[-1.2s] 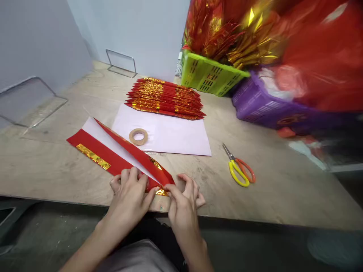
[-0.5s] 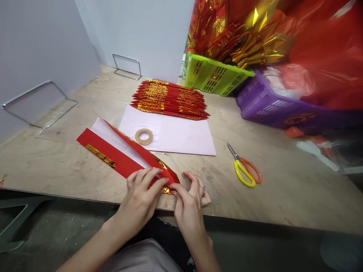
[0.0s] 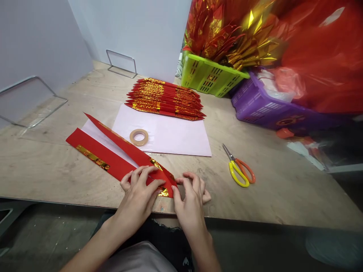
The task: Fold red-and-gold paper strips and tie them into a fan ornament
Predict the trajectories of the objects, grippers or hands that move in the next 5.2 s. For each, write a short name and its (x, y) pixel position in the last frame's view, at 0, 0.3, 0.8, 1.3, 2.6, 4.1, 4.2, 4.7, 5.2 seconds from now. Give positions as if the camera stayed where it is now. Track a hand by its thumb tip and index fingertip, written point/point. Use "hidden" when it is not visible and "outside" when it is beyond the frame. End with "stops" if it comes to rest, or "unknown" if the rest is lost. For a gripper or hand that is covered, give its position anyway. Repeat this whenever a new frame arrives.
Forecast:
red paper strip with gold foil: (121, 156) (119, 156) (119, 153) (121, 153) (121, 169) (117, 174) stops
left hand: (156, 186)/(165, 183) (154, 187)/(169, 177) (156, 188)/(168, 186) (158, 181)/(173, 172) (77, 137)/(63, 132) (135, 202)/(145, 186) (137, 205)/(144, 199) (143, 201)/(145, 206) (145, 195)/(148, 204)
right hand: (178, 186)/(175, 184) (175, 183)/(171, 183) (177, 186)/(176, 192) (178, 192)/(173, 195) (160, 178)/(157, 174) (157, 202)/(143, 198) (158, 201)/(143, 197) (161, 198)/(156, 195) (159, 192)/(159, 195)

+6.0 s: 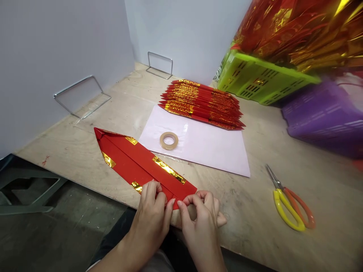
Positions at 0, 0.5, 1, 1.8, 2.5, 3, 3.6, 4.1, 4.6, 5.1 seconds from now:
right hand: (182, 200)/(184, 208) (185, 200)/(186, 207) (184, 200)/(185, 202) (184, 202)/(185, 208) (192, 203)/(189, 204) (188, 203)/(197, 193) (196, 207)/(198, 195) (189, 201)/(195, 191) (191, 202)/(200, 190) (188, 197)/(199, 180)

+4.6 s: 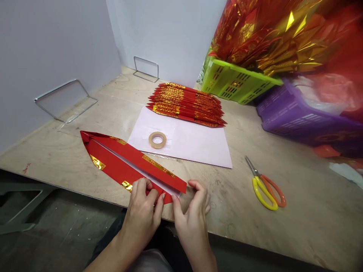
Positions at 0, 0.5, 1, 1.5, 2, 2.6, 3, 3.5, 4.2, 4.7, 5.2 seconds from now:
left hand: (159, 194)/(158, 203) (157, 196)/(153, 203) (157, 201)/(157, 201) (162, 205)/(161, 209) (160, 202)/(163, 203) (160, 192)/(158, 196) (159, 189)/(155, 194) (157, 187)/(158, 191) (157, 186)/(156, 189) (157, 185)/(153, 186) (161, 216)/(169, 200)
right hand: (180, 196)/(188, 183) (177, 191)/(186, 175) (178, 192)/(188, 176) (178, 212)/(169, 202) (171, 201)/(163, 194) (172, 194)/(168, 197) (171, 193)/(168, 197) (172, 191)/(169, 197) (171, 192)/(169, 198) stops

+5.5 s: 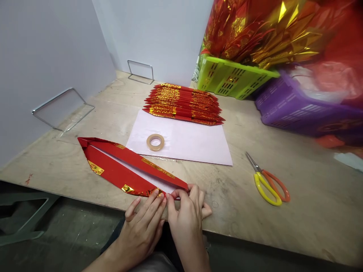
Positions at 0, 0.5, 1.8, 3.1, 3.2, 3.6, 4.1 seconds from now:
right hand: (172, 195)/(170, 199) (175, 195)/(174, 200) (182, 196)/(178, 199) (181, 195)/(179, 196) (179, 195)/(178, 196) (180, 197)/(178, 197) (183, 199)/(178, 197)

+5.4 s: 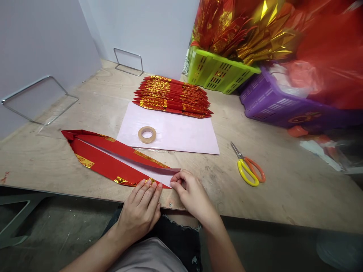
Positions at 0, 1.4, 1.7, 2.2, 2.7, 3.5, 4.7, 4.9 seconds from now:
red paper strip with gold foil: (120, 159) (121, 161) (123, 162) (125, 164) (126, 165) (123, 165) (182, 167) (185, 170)
left hand: (157, 200)/(163, 185) (153, 199)/(159, 188) (149, 191)/(153, 185) (135, 181)/(128, 186) (127, 181)/(120, 187) (153, 204)/(156, 186) (160, 172)/(170, 159) (155, 169)/(170, 157)
right hand: (173, 182)/(171, 185) (168, 182)/(169, 183) (162, 179)/(167, 184) (160, 177)/(167, 185) (161, 177)/(168, 185) (157, 169)/(159, 167) (177, 190)/(167, 176) (168, 191)/(159, 179)

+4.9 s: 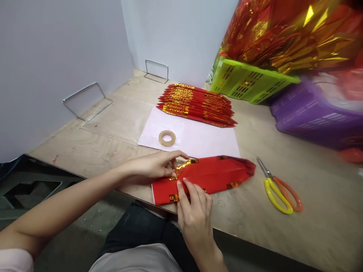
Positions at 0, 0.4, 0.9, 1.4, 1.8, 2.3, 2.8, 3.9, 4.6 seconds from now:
red paper strip with gold foil: (203, 178) (202, 183) (201, 183) (201, 183) (202, 182) (202, 183) (202, 183) (203, 184) (205, 188)
left hand: (172, 172)/(188, 162) (164, 177)/(171, 180) (151, 176)/(162, 181) (149, 186)/(150, 185) (148, 182)/(149, 182) (152, 206)/(160, 188) (152, 204)/(159, 188) (160, 222)/(165, 200) (158, 187)/(165, 188)
right hand: (183, 196)/(175, 182) (159, 196)/(157, 186) (159, 189)/(157, 192) (161, 189)/(160, 194) (162, 185)/(164, 197) (164, 184)/(164, 197) (164, 184)/(165, 197) (174, 195)/(168, 192) (169, 210)/(162, 201)

